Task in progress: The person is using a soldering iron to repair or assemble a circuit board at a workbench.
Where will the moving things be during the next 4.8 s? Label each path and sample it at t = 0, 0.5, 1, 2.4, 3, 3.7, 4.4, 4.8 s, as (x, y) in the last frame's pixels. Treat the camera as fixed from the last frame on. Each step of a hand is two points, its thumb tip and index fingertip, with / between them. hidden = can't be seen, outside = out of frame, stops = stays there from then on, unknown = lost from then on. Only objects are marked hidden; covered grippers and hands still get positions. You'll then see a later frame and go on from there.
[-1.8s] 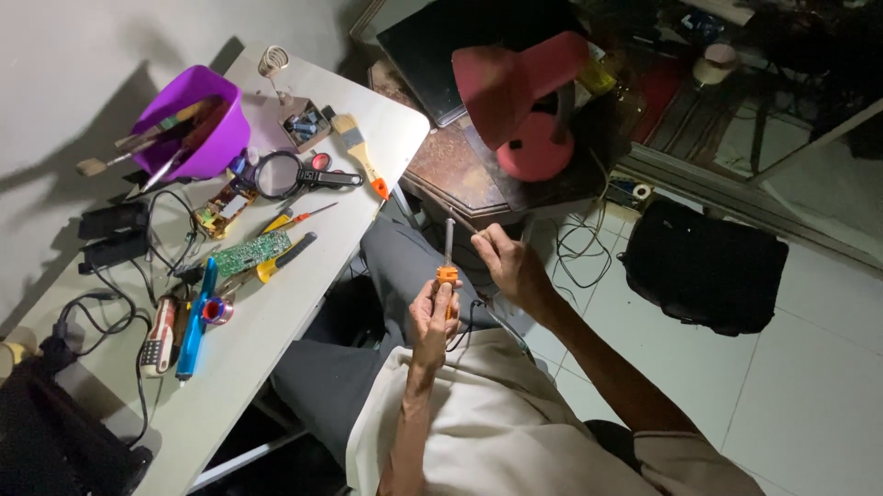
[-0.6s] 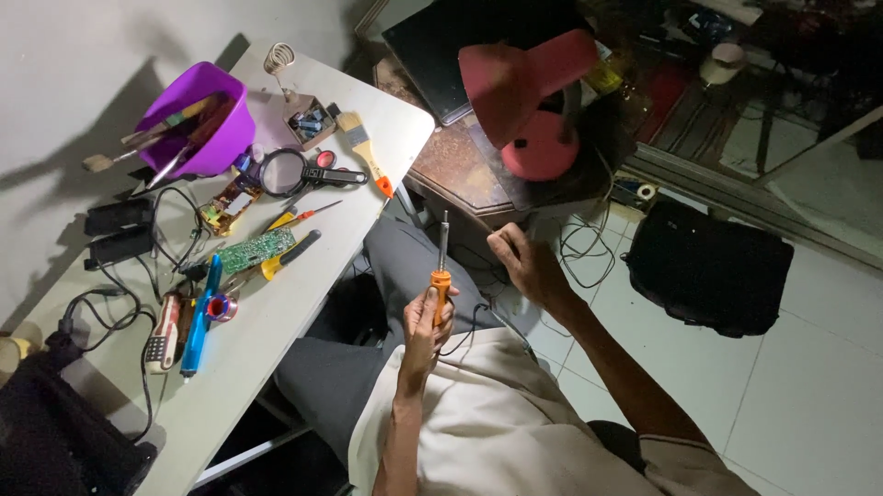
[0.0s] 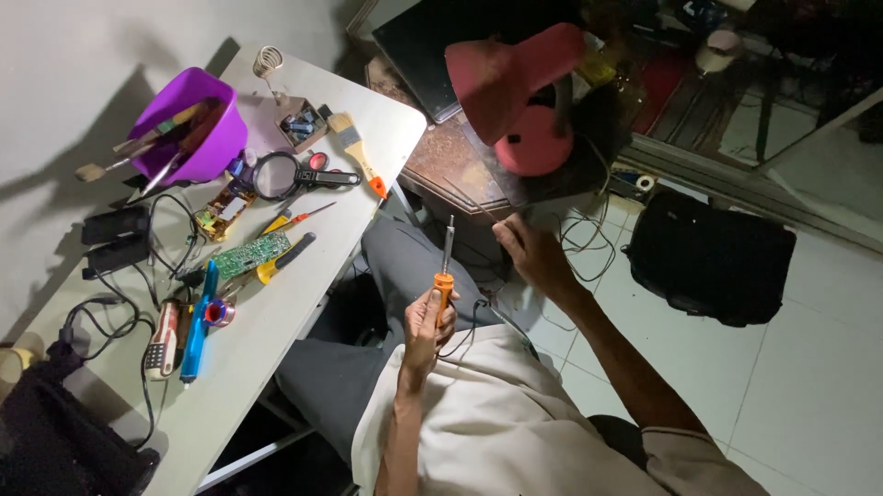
thin metal file with wooden handle: (491, 218) (492, 229) (481, 243) (476, 236) (474, 232) (482, 229) (476, 238) (475, 226)
left hand: (437, 289)/(458, 298) (433, 285)/(441, 302) (435, 289)/(440, 303) (447, 283)/(446, 282) (447, 285)/(449, 291) (445, 281)/(451, 307) (447, 281)/(457, 300) (451, 283)/(464, 297)
right hand: (497, 225)/(504, 238) (496, 239)/(504, 246) (488, 251)/(496, 258) (479, 247)/(492, 257) (475, 244)/(488, 255) (488, 238)/(499, 250) (478, 247)/(490, 258) (478, 239)/(492, 251)

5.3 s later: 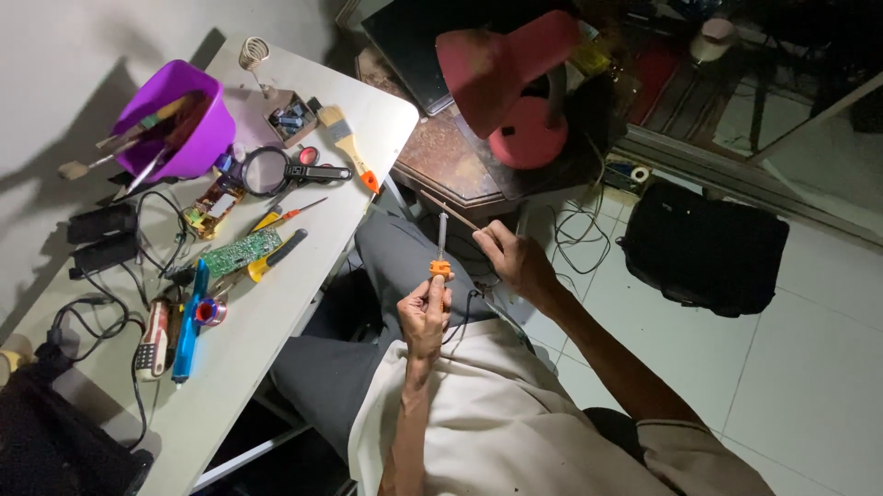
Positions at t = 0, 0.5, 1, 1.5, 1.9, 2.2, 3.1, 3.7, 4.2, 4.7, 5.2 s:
orange-handled soldering iron: (440, 269) (453, 270) (444, 266) (457, 274) (445, 268) (447, 270) (441, 271) (453, 274) (455, 281) (428, 278) (436, 254)
thin metal file with wooden handle: (473, 227) (484, 226) (482, 223) (487, 218) (480, 224) (479, 223) (482, 221) (482, 213) (479, 213) (505, 237) (503, 193)
left hand: (439, 278)/(455, 280) (454, 280)/(464, 297) (446, 279)/(452, 297) (464, 284)/(460, 278) (451, 281)/(447, 276) (451, 282)/(446, 277) (443, 284)/(451, 304) (451, 280)/(466, 296) (446, 288)/(465, 292) (420, 283)/(444, 289) (459, 264)/(452, 266)
right hand: (478, 236)/(492, 249) (487, 231)/(498, 243) (485, 232)/(497, 245) (488, 222)/(499, 236) (482, 233)/(495, 245) (480, 234)/(493, 246) (486, 229)/(496, 241) (485, 223)/(494, 235) (484, 224)/(494, 234) (517, 254)/(517, 269) (478, 264)/(514, 212)

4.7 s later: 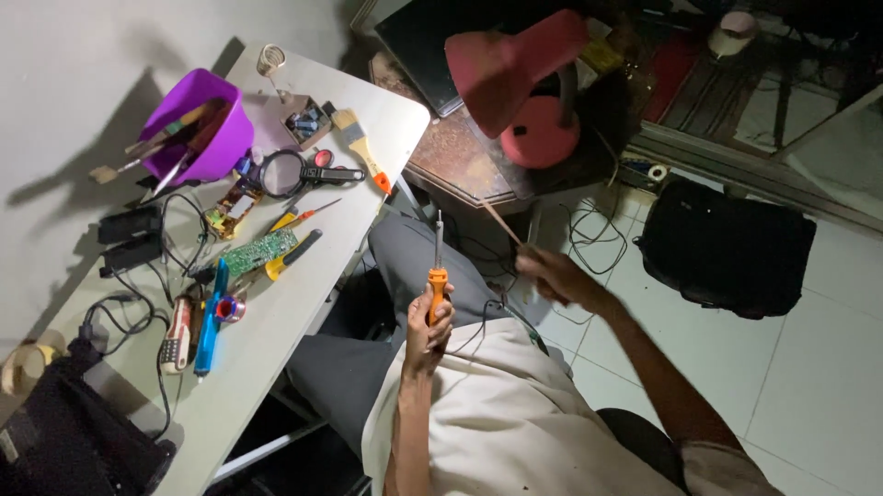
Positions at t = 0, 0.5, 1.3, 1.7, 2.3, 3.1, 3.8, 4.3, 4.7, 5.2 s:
orange-handled soldering iron: (437, 278) (446, 254) (458, 254) (479, 277) (473, 281) (466, 287) (432, 259) (405, 263) (407, 254) (407, 246)
thin metal file with wooden handle: (515, 237) (513, 193) (474, 194) (468, 203) (461, 212) (455, 219) (462, 204) (440, 160) (462, 158) (456, 159)
left hand: (430, 283)/(453, 289) (468, 265)/(461, 267) (498, 266)/(473, 264) (501, 282)/(491, 287) (487, 293)/(483, 289) (482, 306)/(480, 297) (474, 264)/(450, 273) (401, 277)/(425, 272) (406, 267)/(424, 256) (415, 257)/(420, 242)
right hand: (526, 254)/(527, 269) (486, 264)/(522, 212) (480, 252)/(483, 205) (459, 252)/(475, 213) (444, 251)/(467, 222) (435, 253)/(456, 225) (443, 249)/(464, 214) (449, 172)/(443, 152) (471, 169)/(470, 154) (466, 166)/(466, 142)

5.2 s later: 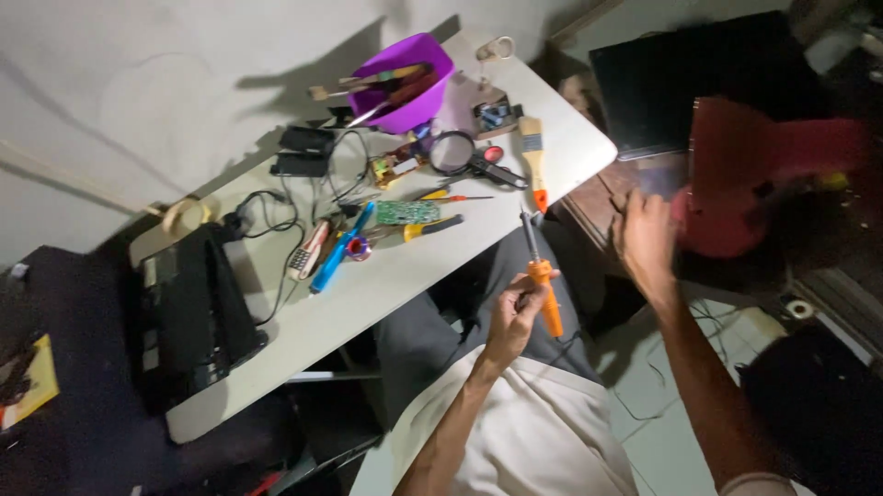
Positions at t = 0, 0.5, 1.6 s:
orange-handled soldering iron: (541, 273) (516, 242) (554, 89)
left hand: (545, 288)/(553, 275) (530, 256)/(536, 245) (373, 220)/(364, 206)
right hand: (620, 221)/(633, 198) (536, 319)/(523, 318) (572, 100)/(577, 101)

